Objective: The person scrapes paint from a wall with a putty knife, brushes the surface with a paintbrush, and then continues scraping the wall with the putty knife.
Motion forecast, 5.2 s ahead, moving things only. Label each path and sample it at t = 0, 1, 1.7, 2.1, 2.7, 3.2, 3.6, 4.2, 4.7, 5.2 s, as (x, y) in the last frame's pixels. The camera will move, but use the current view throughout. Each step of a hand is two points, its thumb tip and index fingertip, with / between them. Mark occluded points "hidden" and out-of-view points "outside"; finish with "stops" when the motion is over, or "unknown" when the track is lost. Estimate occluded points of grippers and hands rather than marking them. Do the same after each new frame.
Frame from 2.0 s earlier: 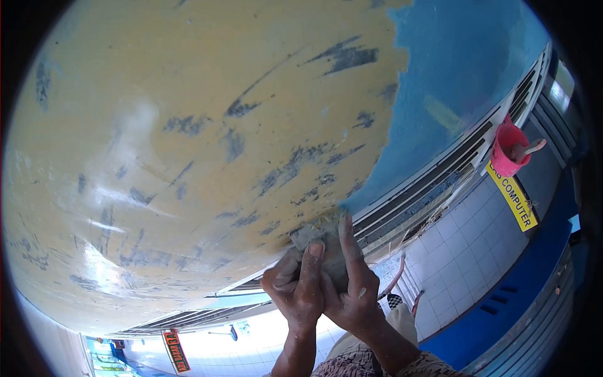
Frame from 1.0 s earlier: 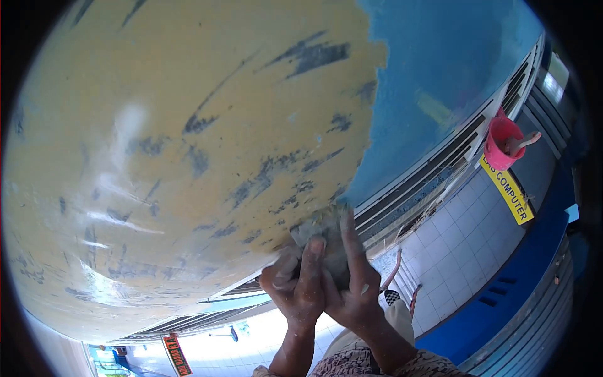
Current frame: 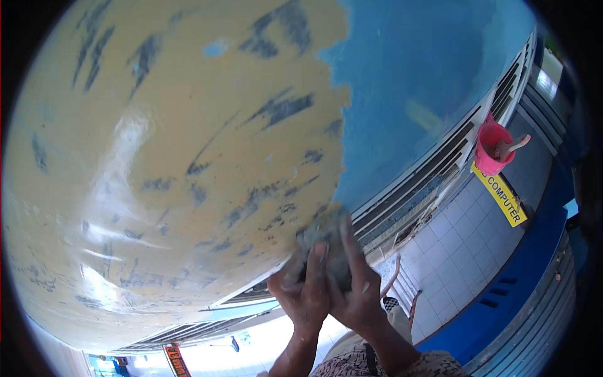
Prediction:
gray putty knife: (335, 257) (347, 242) (377, 171) (385, 129) (374, 138) (378, 176) (387, 136) (410, 104) (418, 82) outside
left hand: (320, 242)/(323, 263) (324, 221)/(329, 257) (341, 147)/(350, 188) (335, 87)/(354, 129) (325, 102)/(348, 151) (336, 108)/(351, 142) (341, 61)/(353, 106) (356, 30)/(372, 78) outside/(367, 54) outside
right hand: (320, 275)/(352, 218) (325, 258)/(359, 193) (349, 196)/(397, 89) (362, 163)/(391, 32) (349, 176)/(384, 42) (354, 185)/(395, 62) (365, 151)/(402, 20) (383, 121)/outside (371, 71)/outside unknown

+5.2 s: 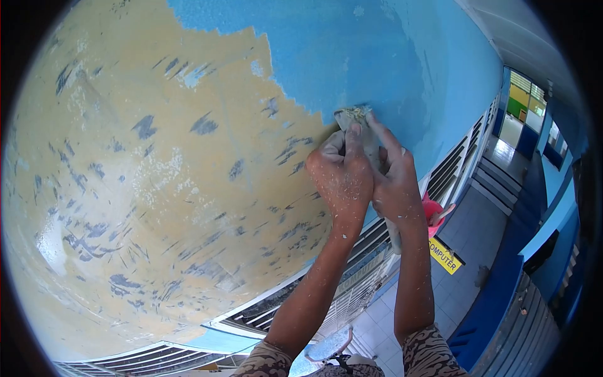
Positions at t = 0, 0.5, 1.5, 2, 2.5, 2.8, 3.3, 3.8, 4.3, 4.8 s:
gray putty knife: (368, 156) (339, 199) (342, 228) (356, 210) (363, 207) (370, 194) (363, 208) (365, 201) (368, 183) (368, 178)
left hand: (353, 133)/(355, 148) (321, 179)/(327, 198) (335, 206)/(334, 215) (344, 190)/(342, 204) (357, 180)/(354, 191) (359, 174)/(358, 183) (350, 179)/(351, 195) (355, 173)/(356, 195) (357, 155)/(356, 180) (227, 239)/(222, 218)
right hand: (356, 159)/(369, 120) (327, 209)/(346, 158) (332, 232)/(353, 195) (344, 214)/(360, 179) (351, 205)/(367, 173) (357, 199)/(367, 169) (352, 207)/(365, 174) (355, 201)/(365, 173) (358, 184)/(371, 154) (357, 174)/(372, 152)

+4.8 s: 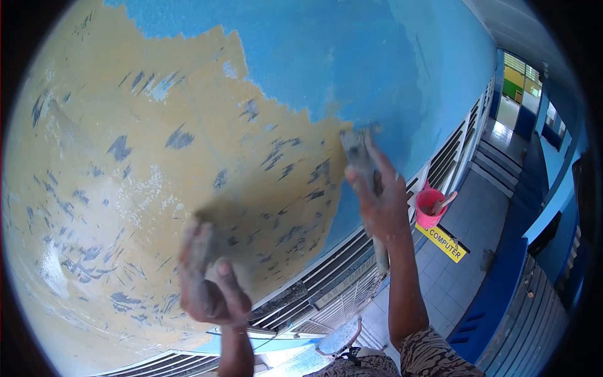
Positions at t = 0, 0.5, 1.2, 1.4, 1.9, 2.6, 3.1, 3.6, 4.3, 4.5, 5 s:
gray putty knife: (364, 174) (341, 223) (315, 297) (303, 296) (302, 287) (312, 278) (320, 268) (302, 290) (315, 277) (303, 286) (307, 282)
left hand: (217, 255)/(210, 232) (224, 248)/(218, 230) (230, 256)/(228, 239) (210, 280)/(200, 263) (211, 279)/(198, 263) (227, 277)/(203, 257) unknown
right hand: (351, 172)/(367, 146) (330, 228)/(355, 191) (306, 300)/(324, 271) (293, 301)/(312, 274) (299, 284)/(317, 265) (309, 272)/(320, 258) (317, 264)/(327, 250) (298, 287)/(310, 271) (308, 274)/(315, 262) (298, 287)/(305, 272) (298, 282)/(317, 263)

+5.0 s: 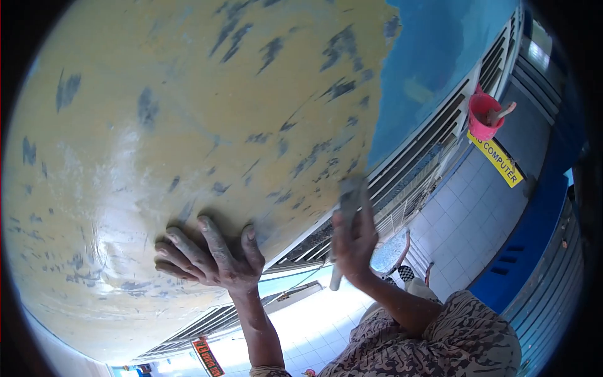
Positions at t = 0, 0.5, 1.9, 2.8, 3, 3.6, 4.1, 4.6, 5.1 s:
gray putty knife: (348, 215) (354, 212) (311, 241) (388, 190) (386, 191) (386, 165) (378, 188) (398, 145) (443, 229)
left hand: (252, 232)/(197, 213) (250, 231)/(194, 212) (243, 258)/(187, 259) stops
right hand: (336, 217)/(359, 187) (342, 210)/(370, 178) (303, 248)/(311, 206) (370, 193)/(395, 151) (373, 192)/(394, 150) (365, 171)/(396, 122) (361, 186)/(393, 135) (376, 147)/(408, 95) (433, 212)/(432, 225)

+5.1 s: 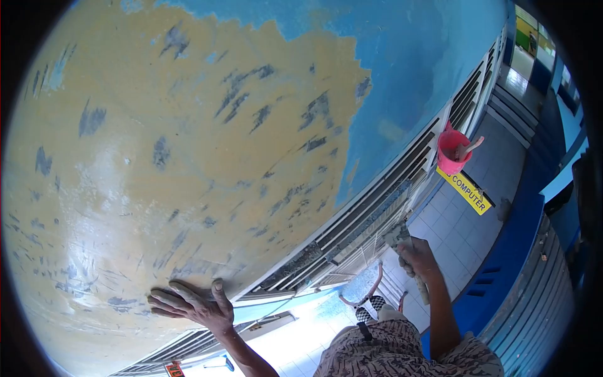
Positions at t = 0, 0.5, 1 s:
gray putty knife: (408, 258) (361, 238) (353, 237)
right hand: (398, 243)/(398, 256) (356, 218)/(347, 224) (347, 214)/(340, 221)

